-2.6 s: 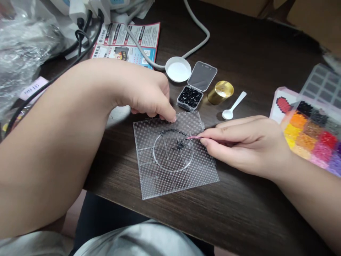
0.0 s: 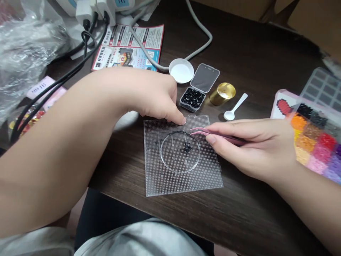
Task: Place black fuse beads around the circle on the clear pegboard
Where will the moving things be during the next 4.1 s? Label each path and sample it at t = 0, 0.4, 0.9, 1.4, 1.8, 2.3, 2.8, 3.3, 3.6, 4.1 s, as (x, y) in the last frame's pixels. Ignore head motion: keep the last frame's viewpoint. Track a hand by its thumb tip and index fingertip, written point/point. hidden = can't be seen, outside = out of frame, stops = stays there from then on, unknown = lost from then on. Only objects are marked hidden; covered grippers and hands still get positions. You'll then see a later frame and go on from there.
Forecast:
pink tweezers: (216, 135) (216, 137) (217, 134) (221, 124) (218, 135) (216, 138) (216, 136) (210, 140) stops
clear square pegboard: (182, 154) (189, 155) (189, 156) (198, 162) (187, 164) (184, 161) (185, 161) (189, 161) stops
left hand: (180, 123)/(159, 121) (190, 125)/(168, 121) (174, 123)/(156, 122) (181, 127)/(164, 124) (180, 130)/(161, 124) (171, 126)/(155, 125) (175, 127)/(155, 124) (183, 129)/(155, 121) (183, 129)/(156, 120) (181, 127)/(155, 119)
right hand: (204, 135)/(195, 130) (203, 137)/(190, 139) (203, 136)/(193, 133) (208, 125)/(203, 125) (201, 136)/(197, 136) (204, 140)/(194, 141) (204, 137)/(194, 139) (199, 141)/(188, 144) (199, 142)/(186, 148) (199, 141)/(187, 150)

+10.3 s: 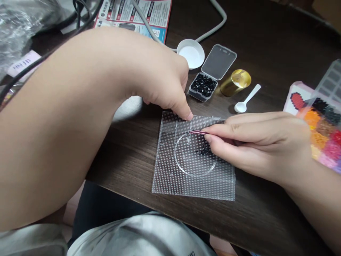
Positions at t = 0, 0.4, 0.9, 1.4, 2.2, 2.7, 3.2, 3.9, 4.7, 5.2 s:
pink tweezers: (214, 136) (215, 135) (229, 120) (232, 118) (224, 139) (221, 143) (226, 131) (221, 141) stops
clear square pegboard: (195, 154) (195, 155) (194, 153) (192, 153) (187, 155) stops
left hand: (189, 119)/(163, 109) (189, 120)/(164, 109) (189, 119)/(162, 111) (185, 120)/(161, 115) (170, 119)/(160, 116) (177, 115)/(159, 114) (176, 116)/(158, 112) (179, 117)/(159, 111) (177, 115)/(159, 111) (178, 116)/(161, 113)
right hand: (208, 134)/(193, 147) (209, 132)/(193, 142) (216, 117)/(208, 120) (217, 115)/(210, 114) (213, 139)/(202, 145) (210, 143)/(201, 153) (212, 131)/(202, 134) (211, 141)/(202, 151) stops

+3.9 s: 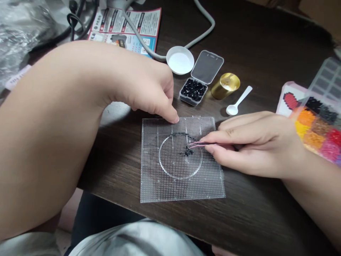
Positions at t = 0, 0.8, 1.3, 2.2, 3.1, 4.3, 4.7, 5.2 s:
pink tweezers: (213, 145) (212, 145) (214, 145) (218, 135) (219, 131) (220, 123) (216, 105) (214, 106)
clear square pegboard: (181, 157) (182, 157) (182, 157) (182, 157) (182, 156) (179, 150) (179, 151) (179, 153)
left hand: (173, 122)/(153, 117) (171, 119)/(153, 116) (172, 120)/(154, 119) (171, 120)/(153, 117) (170, 120)/(154, 117) (175, 122)/(159, 109) (183, 134)/(164, 108) (177, 127)/(159, 114)
right hand: (204, 145)/(195, 156) (203, 145)/(193, 157) (203, 143)/(193, 156) (205, 135)/(195, 139) (205, 132)/(196, 131) (195, 133)/(203, 130) (194, 97)/(211, 113) (190, 111)/(214, 117)

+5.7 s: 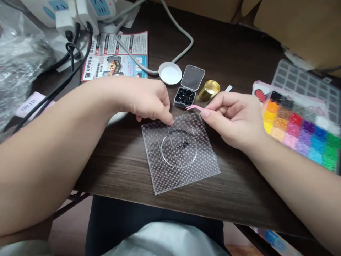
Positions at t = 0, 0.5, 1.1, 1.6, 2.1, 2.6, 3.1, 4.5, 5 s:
pink tweezers: (205, 111) (204, 116) (205, 117) (208, 121) (207, 124) (208, 125) (206, 123) (198, 139) (197, 138)
clear square pegboard: (180, 151) (179, 147) (177, 144) (177, 144) (177, 145) (177, 144) (177, 145) (186, 148) (186, 149)
left hand: (169, 125)/(155, 121) (169, 122)/(153, 117) (172, 122)/(157, 118) (170, 123)/(158, 118) (169, 125)/(158, 119) (170, 124)/(158, 118) (168, 125)/(158, 118) (177, 122)/(167, 125) (175, 123)/(168, 124)
right hand: (188, 114)/(206, 121) (187, 120)/(203, 125) (192, 121)/(204, 125) (193, 127)/(211, 131) (194, 130)/(209, 136) (193, 130)/(209, 136) (192, 128)/(210, 134) (192, 135)/(198, 151) (194, 135)/(199, 151)

